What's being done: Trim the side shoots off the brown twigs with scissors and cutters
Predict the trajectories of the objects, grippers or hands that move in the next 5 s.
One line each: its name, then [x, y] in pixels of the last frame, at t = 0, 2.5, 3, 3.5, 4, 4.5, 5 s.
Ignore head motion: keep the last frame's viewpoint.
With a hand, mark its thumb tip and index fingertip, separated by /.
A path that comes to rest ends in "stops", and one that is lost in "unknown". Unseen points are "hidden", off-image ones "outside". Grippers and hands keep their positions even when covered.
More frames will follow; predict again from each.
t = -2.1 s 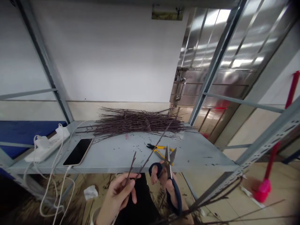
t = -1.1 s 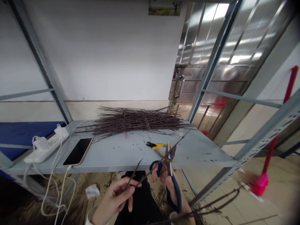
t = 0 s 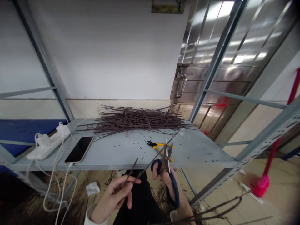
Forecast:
dark blue-handled scissors: [167, 168] [174, 170] [177, 172] [176, 171] [175, 170] [175, 170] [180, 172]
branching brown twig: [134, 181] [135, 187] [134, 188] [135, 189] [134, 189] [133, 191] [129, 193]
left hand: [133, 182]/[139, 182] [132, 190]/[139, 193] [130, 191]/[136, 194] [129, 192]/[136, 194] [127, 192]/[134, 193] [128, 194]/[134, 195] [124, 195]/[131, 199]
right hand: [164, 172]/[155, 169] [169, 175]/[159, 170] [171, 176]/[161, 171] unknown

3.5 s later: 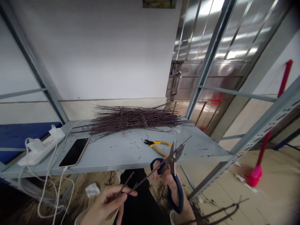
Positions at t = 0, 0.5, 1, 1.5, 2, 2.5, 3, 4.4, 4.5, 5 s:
dark blue-handled scissors: [171, 169] [169, 168] [167, 170] [170, 171] [185, 163] [196, 166] [199, 168] [196, 170] [197, 170] [190, 172]
branching brown twig: [131, 190] [130, 189] [130, 192] [126, 194] [144, 189] [156, 177] [161, 168] [150, 168] stops
left hand: [126, 193]/[133, 194] [124, 194]/[131, 193] [124, 195]/[131, 196] [120, 197]/[128, 200] [143, 188]/[154, 192] [157, 181]/[165, 176] [163, 167]/[172, 168] [151, 172]/[155, 165] [151, 172]/[155, 164] [150, 177]/[153, 165]

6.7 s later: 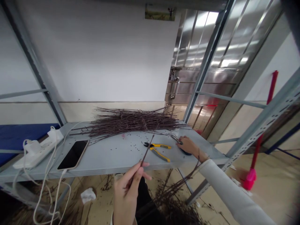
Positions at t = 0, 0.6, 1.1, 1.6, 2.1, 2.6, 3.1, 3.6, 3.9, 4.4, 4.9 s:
yellow-handled cutters: [155, 148] [155, 148] [156, 148] [161, 158] [165, 161] [160, 156] [162, 162] [166, 174] [163, 158] [163, 165] [167, 180]
branching brown twig: [141, 166] [140, 170] [137, 169] [138, 170] [143, 173] [143, 175] [146, 174] [144, 173] stops
left hand: [140, 169]/[144, 163] [140, 174]/[143, 166] [136, 173]/[140, 166] [138, 172]/[142, 165] [143, 176]/[148, 170] [147, 178]/[149, 172] [146, 175]/[150, 171] [146, 175]/[152, 174] [143, 176]/[147, 166] [142, 176]/[146, 168] [142, 172]/[148, 168]
right hand: [175, 143]/[175, 141] [163, 159]/[160, 147] [165, 155]/[161, 150] [178, 172]/[163, 156] [172, 168]/[166, 159] [168, 160]/[164, 147] [164, 170]/[164, 165] [173, 181]/[167, 179] [169, 165]/[169, 153] [166, 175]/[168, 174] [182, 191]/[176, 200]

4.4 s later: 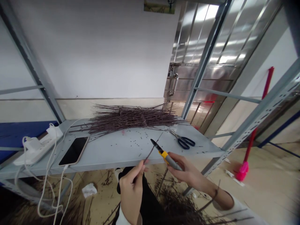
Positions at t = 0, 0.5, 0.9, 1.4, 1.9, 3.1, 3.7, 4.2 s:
yellow-handled cutters: [165, 155] [169, 168] [165, 158] [165, 154] [165, 174] [204, 137] [146, 141] [148, 143]
branching brown twig: [143, 164] [144, 164] [140, 165] [149, 173] [144, 163] [140, 165] [129, 166] [124, 162]
left hand: [143, 169]/[147, 161] [143, 166]/[149, 162] [139, 170]/[143, 163] [149, 177]/[152, 168] [144, 164]/[149, 161] [140, 169]/[142, 162] [132, 166]/[134, 163] [129, 158]/[130, 157]
right hand: [166, 168]/[167, 167] [181, 181]/[176, 190] [168, 171]/[169, 167] [169, 160]/[168, 149] [172, 188]/[165, 188] [186, 137]/[186, 134] [147, 145]/[148, 140] [194, 160]/[182, 162]

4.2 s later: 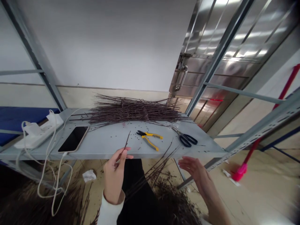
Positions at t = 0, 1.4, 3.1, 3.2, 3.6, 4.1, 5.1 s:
dark blue-handled scissors: [185, 138] [185, 138] [185, 138] [185, 138] [183, 137] [183, 139] [195, 161]
branching brown twig: [122, 154] [133, 163] [118, 157] [117, 158] [121, 161] [119, 164] [111, 166]
left hand: [126, 151]/[128, 150] [133, 160]/[130, 154] [123, 156]/[118, 154] [122, 156]/[118, 152] [126, 158]/[124, 155] [126, 164]/[127, 158] [120, 166]/[121, 160]
right hand: [195, 158]/[181, 159] [136, 158]/[136, 167] unknown

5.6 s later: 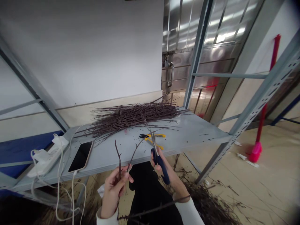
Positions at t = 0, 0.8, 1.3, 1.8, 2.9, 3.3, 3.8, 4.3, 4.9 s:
dark blue-handled scissors: [158, 157] [157, 160] [158, 161] [160, 161] [166, 167] [168, 166] [169, 168] [163, 161] [170, 169]
branching brown twig: [121, 175] [121, 178] [123, 180] [120, 181] [123, 186] [122, 185] [125, 187] [141, 181] [147, 165]
left hand: [128, 172]/[129, 166] [129, 176]/[131, 170] [131, 177]/[133, 171] [128, 179]/[130, 172] [129, 187]/[132, 188] [129, 186]/[130, 182] [133, 188]/[133, 190] [146, 182]/[147, 179] [149, 164]/[149, 157]
right hand: [157, 166]/[152, 154] [150, 169]/[153, 158] [151, 169]/[153, 159] [156, 172]/[152, 158] [170, 186]/[154, 160] [173, 183]/[157, 159] [157, 166]/[163, 162] [152, 163]/[162, 165] [160, 175]/[171, 172]

